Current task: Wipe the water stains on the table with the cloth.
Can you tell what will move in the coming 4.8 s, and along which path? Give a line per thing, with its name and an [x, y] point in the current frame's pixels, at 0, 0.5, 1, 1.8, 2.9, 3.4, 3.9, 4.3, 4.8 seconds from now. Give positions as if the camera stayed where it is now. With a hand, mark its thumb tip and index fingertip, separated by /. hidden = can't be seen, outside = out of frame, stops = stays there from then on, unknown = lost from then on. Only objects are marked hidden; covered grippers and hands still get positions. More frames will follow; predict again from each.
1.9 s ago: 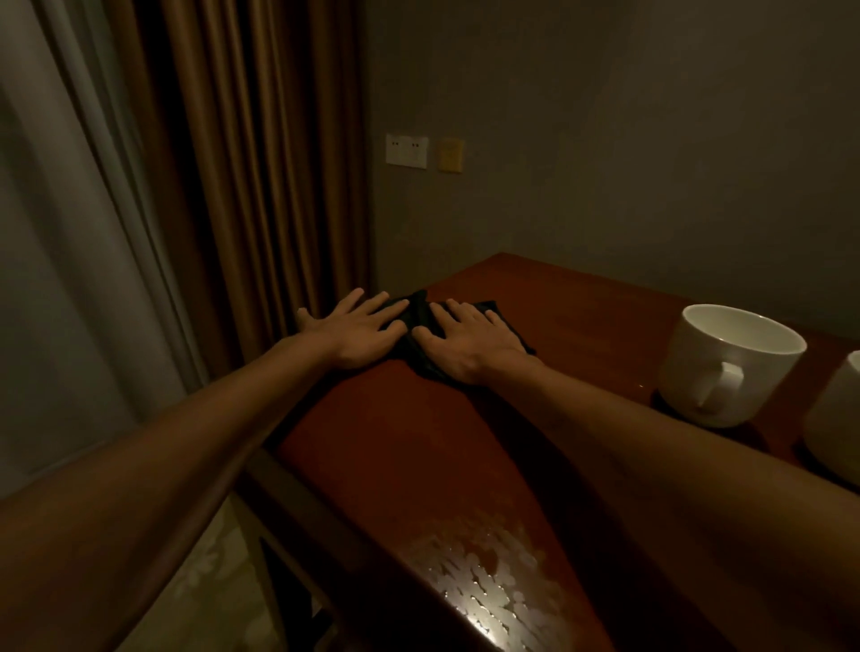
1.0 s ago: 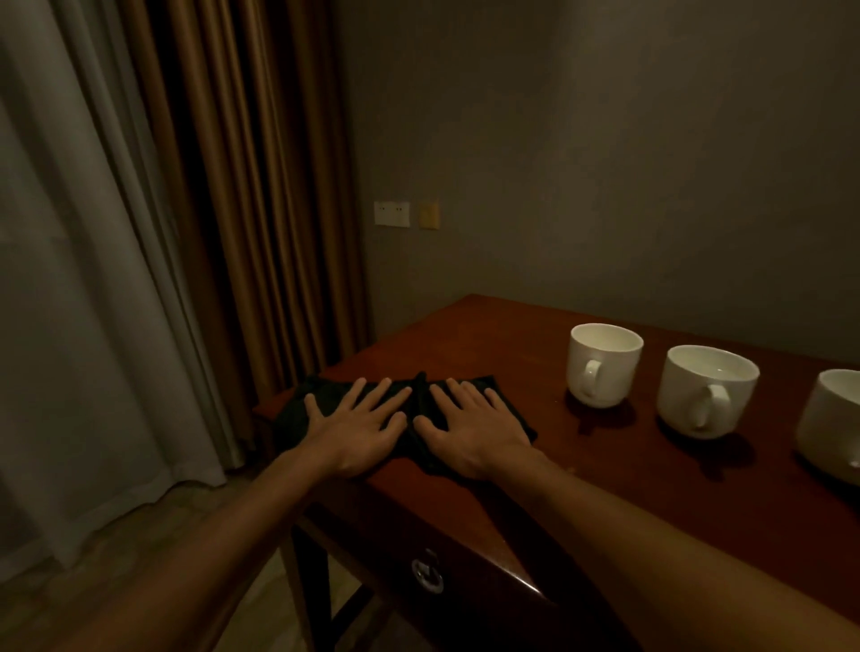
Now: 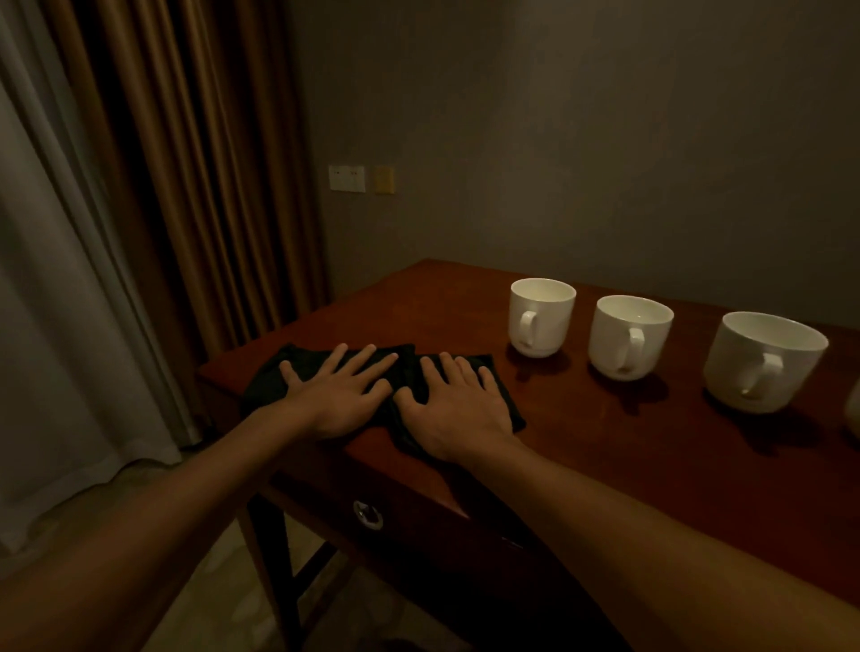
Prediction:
dark green cloth: [390, 393] [400, 347] [418, 312] [447, 279] [444, 289] [427, 314] [417, 331] [415, 325] [419, 315]
left hand: [395, 379]/[395, 349] [405, 333]/[407, 315] [419, 300]/[422, 288] [442, 267]/[445, 262] [441, 277]/[446, 269] [432, 304]/[437, 291] [427, 321]/[430, 303] [431, 320]/[429, 306] [425, 309]/[428, 295]
right hand: [401, 384]/[424, 354] [411, 337]/[436, 317] [427, 301]/[451, 291] [450, 271]/[473, 269] [451, 278]/[475, 271] [442, 304]/[468, 292] [435, 321]/[462, 306] [434, 319]/[463, 308] [432, 307]/[463, 298]

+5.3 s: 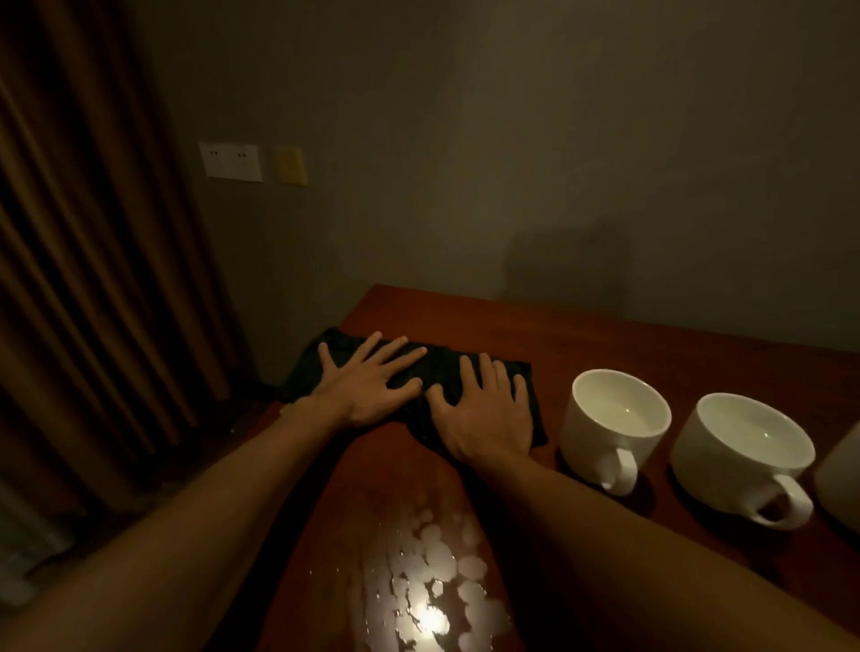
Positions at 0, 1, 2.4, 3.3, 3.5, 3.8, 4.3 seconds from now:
dark green cloth: [417, 383] [445, 355] [525, 345] [736, 379] [755, 381] [732, 380] [614, 357]
left hand: [424, 379]/[424, 344] [459, 351]/[474, 323] [529, 343]/[567, 328] [747, 366]/[799, 368] [767, 366]/[819, 369] [738, 365]/[792, 366] [623, 348]/[671, 346]
right hand: [433, 381]/[465, 352] [464, 354]/[511, 340] [527, 341]/[589, 353] [742, 370]/[814, 394] [760, 372]/[834, 395] [727, 368]/[799, 394] [612, 348]/[668, 373]

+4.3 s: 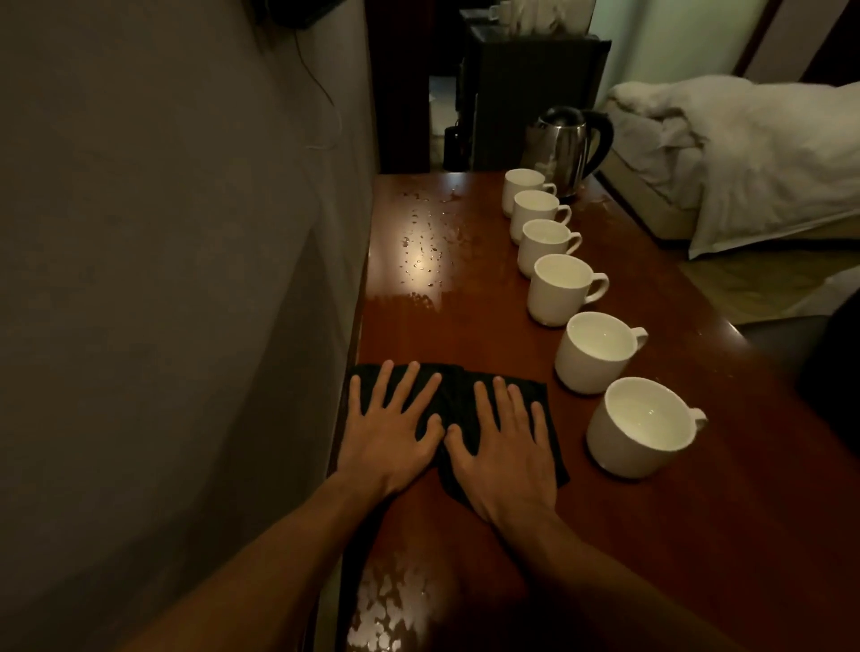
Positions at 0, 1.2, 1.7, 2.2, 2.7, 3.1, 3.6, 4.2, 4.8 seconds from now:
dark green cloth: [449, 423] [438, 299] [435, 261] [432, 227] [433, 202] [433, 194] [434, 204] [429, 242] [431, 268]
left hand: [438, 412]/[436, 367] [434, 289]/[431, 260] [432, 249]/[430, 226] [431, 215]/[431, 197] [435, 192]/[436, 177] [438, 184]/[440, 171] [435, 195]/[436, 181] [429, 233]/[430, 214] [429, 257]/[426, 233]
right hand: [454, 422]/[484, 377] [447, 295]/[463, 270] [444, 252]/[458, 233] [441, 217]/[455, 202] [441, 194]/[456, 184] [443, 186]/[457, 177] [441, 199]/[454, 186] [438, 236]/[450, 219] [441, 260]/[453, 238]

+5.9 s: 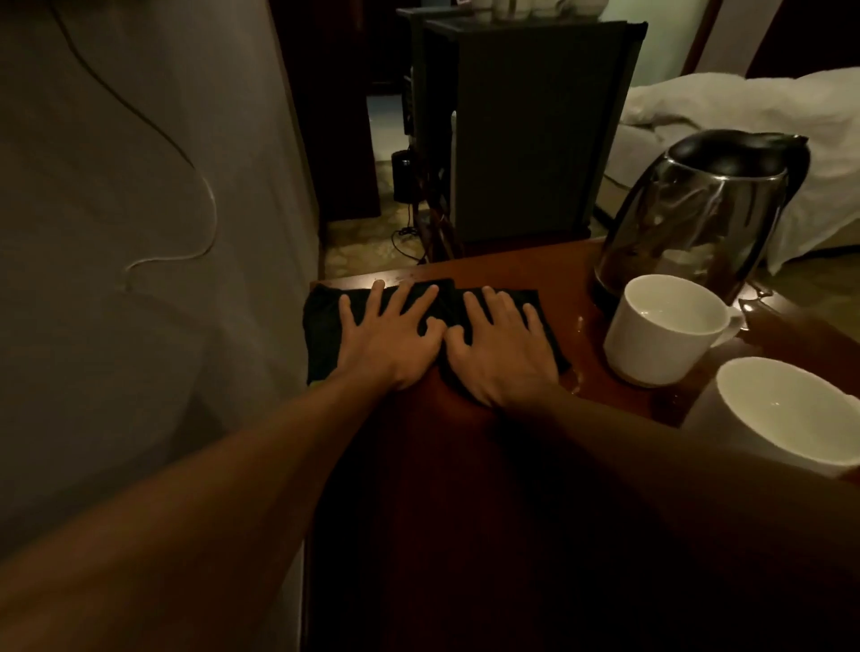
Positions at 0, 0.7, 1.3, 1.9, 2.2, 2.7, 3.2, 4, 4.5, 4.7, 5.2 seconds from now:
dark green cloth: [434, 336] [428, 303] [452, 435] outside hidden hidden hidden hidden hidden hidden hidden
left hand: [438, 315]/[433, 280] [434, 285]/[428, 256] [437, 407]/[430, 353] outside/[450, 638] outside unknown
right hand: [456, 324]/[471, 289] [450, 293]/[466, 265] [465, 418]/[479, 359] outside/[556, 638] outside unknown

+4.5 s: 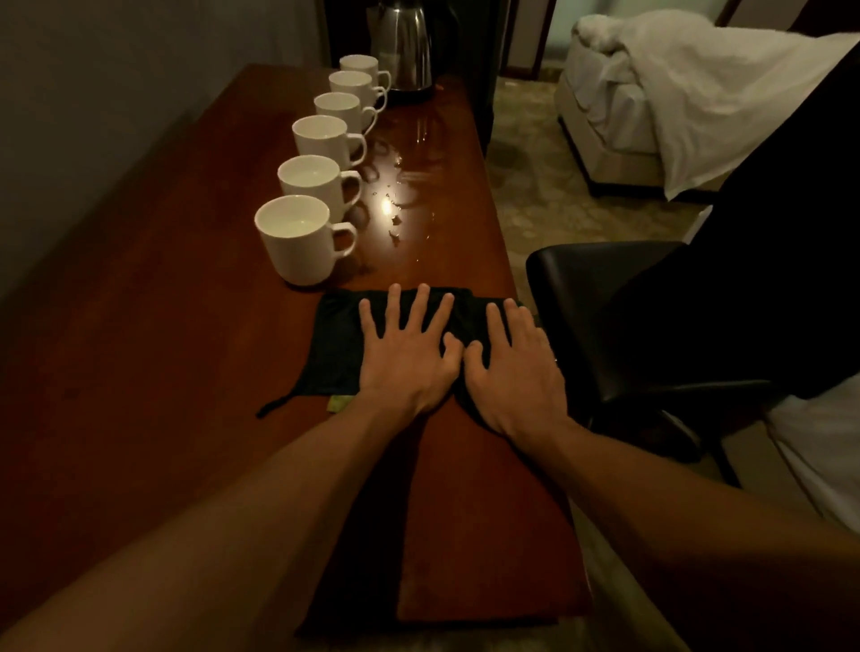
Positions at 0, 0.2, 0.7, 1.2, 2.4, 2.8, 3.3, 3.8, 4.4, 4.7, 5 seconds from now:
dark green cloth: [430, 352] [426, 328] [424, 256] [412, 204] [410, 158] [414, 163] stops
left hand: [451, 332]/[446, 287] [451, 302]/[445, 262] [449, 224]/[442, 195] [439, 163]/[432, 141] [429, 116]/[423, 99] [428, 117]/[422, 100] [430, 117]/[422, 98] [430, 117]/[422, 99] [441, 89]/[429, 78] [443, 59]/[428, 58] [435, 12]/[420, 1]
right hand: [475, 338]/[497, 300] [473, 304]/[490, 269] [466, 228]/[479, 204] [454, 165]/[464, 148] [441, 110]/[446, 104] [439, 114]/[446, 99] [438, 108]/[443, 97] [439, 108]/[442, 103] [446, 84]/[448, 74] [451, 52]/[454, 38] outside

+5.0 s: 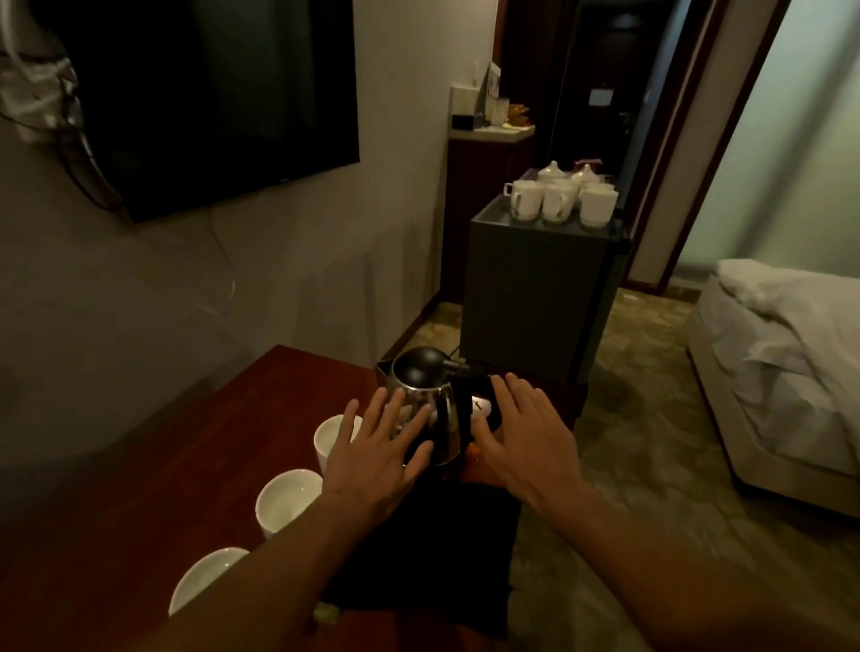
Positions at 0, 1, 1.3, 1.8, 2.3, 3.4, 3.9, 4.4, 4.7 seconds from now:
steel electric kettle with black handle: [427, 403] [427, 403] [427, 403] [427, 403] [427, 403] [419, 410] [419, 411] [413, 407] [407, 383]
left hand: [432, 445]/[430, 394] [425, 385]/[426, 338] [420, 367]/[419, 331] [416, 371]/[415, 335] [434, 383]/[437, 336] [429, 406]/[435, 343] [425, 408]/[434, 344] [419, 402]/[427, 339] [412, 381]/[421, 320]
right hand: [477, 408]/[498, 370] [457, 372]/[474, 340] [447, 376]/[465, 358] [439, 381]/[455, 376] [442, 381]/[453, 370] [440, 380]/[448, 362] [437, 379]/[445, 363] [433, 375]/[440, 357] [425, 353]/[435, 332]

